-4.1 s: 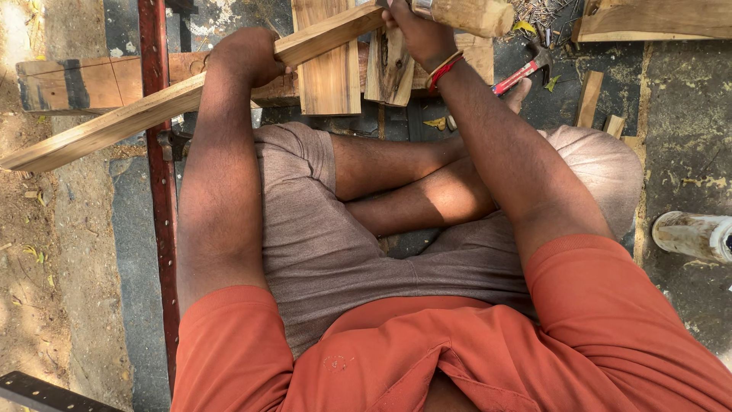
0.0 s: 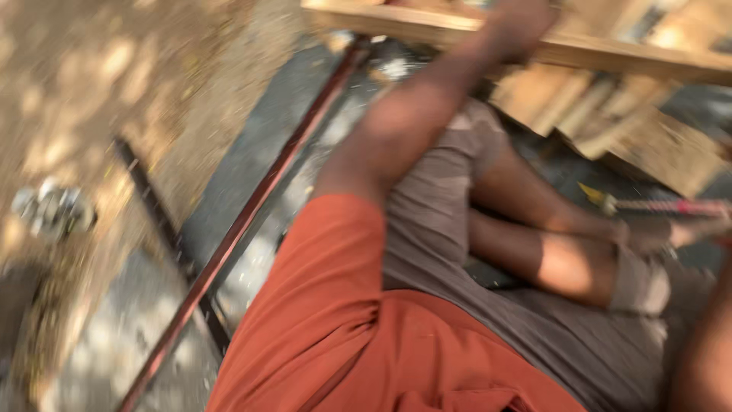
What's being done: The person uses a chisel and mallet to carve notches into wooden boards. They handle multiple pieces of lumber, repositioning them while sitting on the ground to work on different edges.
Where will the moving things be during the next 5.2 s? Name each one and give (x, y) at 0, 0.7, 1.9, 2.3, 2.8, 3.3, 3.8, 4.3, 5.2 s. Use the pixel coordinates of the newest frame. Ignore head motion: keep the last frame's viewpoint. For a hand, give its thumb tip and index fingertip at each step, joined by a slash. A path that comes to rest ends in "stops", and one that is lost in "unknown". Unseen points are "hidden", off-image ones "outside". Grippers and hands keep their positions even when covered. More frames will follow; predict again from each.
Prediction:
long narrow wooden board: (560, 48) (497, 54) (501, 54) (503, 55) (504, 56) (506, 54) (504, 55) (506, 55) (514, 55)
chisel with thick wooden handle: hidden (697, 104) (705, 119) (704, 118) (704, 132) (702, 127) (723, 124) outside outside
left hand: (532, 61)/(548, 27) (532, 76)/(533, 57) (530, 74)/(536, 53) (531, 76)/(543, 54) (530, 78)/(543, 53) (527, 76)/(537, 54) stops
right hand: (709, 126)/outside (648, 69)/(631, 73) (660, 72)/(637, 79) (661, 71)/(638, 80) (667, 77)/(651, 76) (668, 79)/(646, 85) (678, 81)/(660, 81) (695, 78)/(673, 82) (716, 84)/(693, 90)

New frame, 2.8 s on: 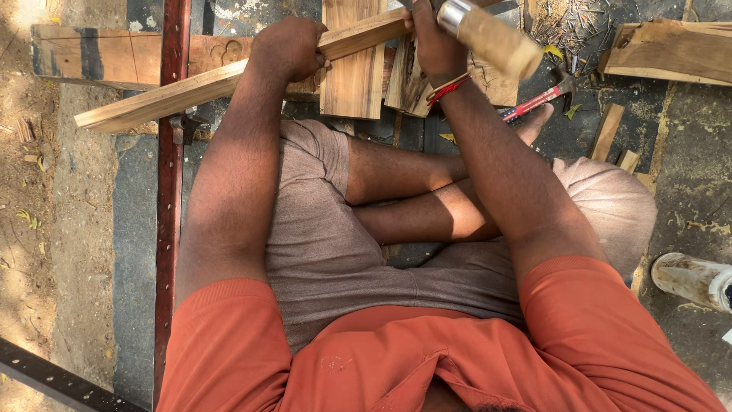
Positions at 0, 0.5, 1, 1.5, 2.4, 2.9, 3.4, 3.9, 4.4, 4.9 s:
chisel with thick wooden handle: (471, 27) (469, 23) (479, 12) (498, 17) (511, 7) (534, 5) (529, 13) (516, 6) (509, 5) (500, 16)
right hand: (415, 2)/(406, 7) (419, 2)/(410, 15) outside/(416, 6) outside/(426, 1) outside outside outside outside outside outside

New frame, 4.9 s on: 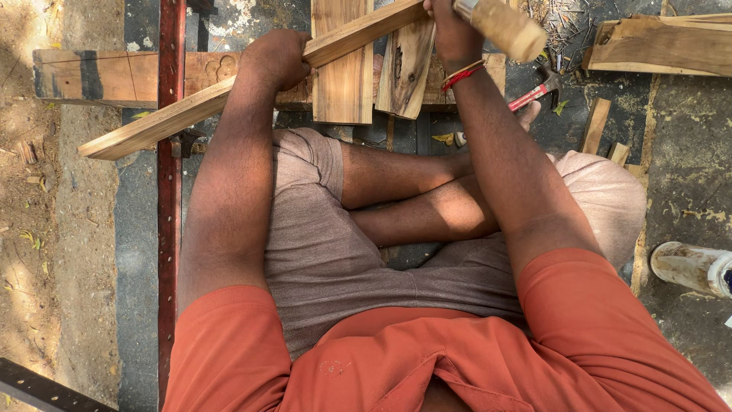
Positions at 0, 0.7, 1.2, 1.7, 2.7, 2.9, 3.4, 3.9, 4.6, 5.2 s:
chisel with thick wooden handle: (486, 18) (483, 17) (474, 17) (459, 25) (432, 33) (428, 38) (436, 26) (451, 27) (455, 26) (460, 17)
right hand: outside/(428, 0) outside/(432, 2) (429, 2)/(421, 5) (413, 7)/(404, 11) (388, 14)/(388, 6) (386, 14)/(387, 6) (392, 14)/(392, 13) (401, 8)/(395, 12) (411, 4)/(401, 7) outside/(405, 2)

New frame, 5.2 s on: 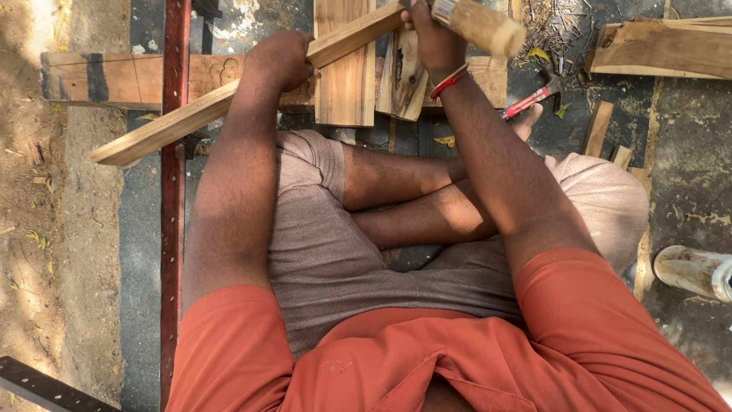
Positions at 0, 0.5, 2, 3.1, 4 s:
chisel with thick wooden handle: (463, 19) (470, 24) (473, 19) (448, 32) (523, 22)
left hand: (313, 70)/(308, 52) (310, 70)/(307, 51) (310, 72)/(309, 51) (311, 71)/(309, 52) (300, 83)/(289, 69)
right hand: (416, 2)/(409, 5) (421, 4)/(413, 6) outside/(419, 12) (401, 11)/(393, 15) outside/(546, 2)

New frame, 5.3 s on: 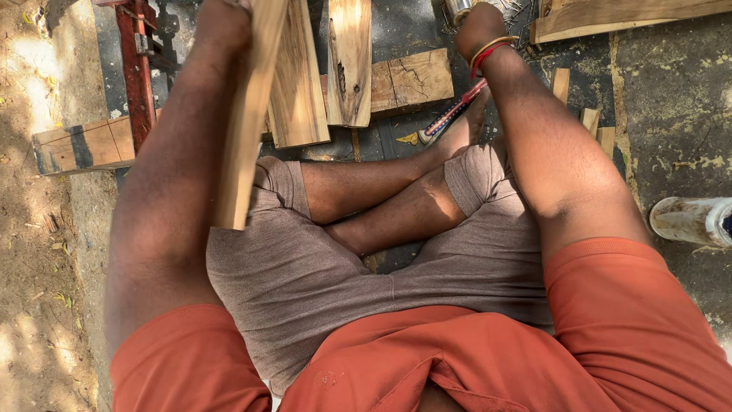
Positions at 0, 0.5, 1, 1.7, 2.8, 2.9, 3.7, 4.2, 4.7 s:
long narrow wooden board: (261, 51) (340, 63) (334, 69) (356, 51) (350, 75) stops
wide light wooden board: (295, 71) (295, 71) (295, 71) (295, 71) (291, 58) (290, 59) (353, 111) (321, 126) (276, 73)
wooden board with dark knot: (349, 59) (349, 59) (366, 50) (401, 43) (395, 41) (398, 42) hidden hidden (389, 59)
left hand: (247, 2)/outside (337, 37)/(315, 38) (327, 31)/(312, 27) (340, 31)/(343, 18) (282, 25)/(264, 39) (282, 16)/(254, 30) (344, 145)/(339, 132) (267, 181)/(281, 149) (202, 151)/(186, 140)
right hand: (461, 36)/(470, 29) (481, 48)/(488, 35) (362, 135)/(349, 67) (367, 134)/(378, 85) (390, 71)/(419, 15) (393, 70)/(419, 19) (377, 61)/(365, 53) (353, 73)/(352, 83) (329, 38)/(320, 23)

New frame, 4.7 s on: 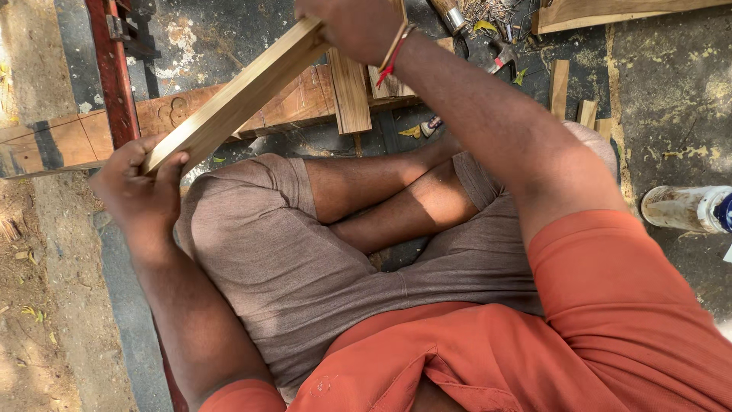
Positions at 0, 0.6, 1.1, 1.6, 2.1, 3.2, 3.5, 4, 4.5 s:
chisel with thick wooden handle: (450, 15) (455, 20) (412, 37) (339, 66) (190, 126) (184, 127) (193, 141) (180, 141) (196, 118)
wide light wooden board: (274, 74) (282, 67) (266, 71) (249, 82) (255, 58) (247, 68) stops
left hand: (186, 155)/(168, 144) (216, 138)/(194, 127) (209, 144)/(200, 129) (217, 147)/(210, 129) (219, 140)/(214, 120) (221, 136)/(220, 121) (218, 136)/(217, 122) stops
right hand: (319, 35)/(310, 20) (472, 55)/(486, 44) outside unknown

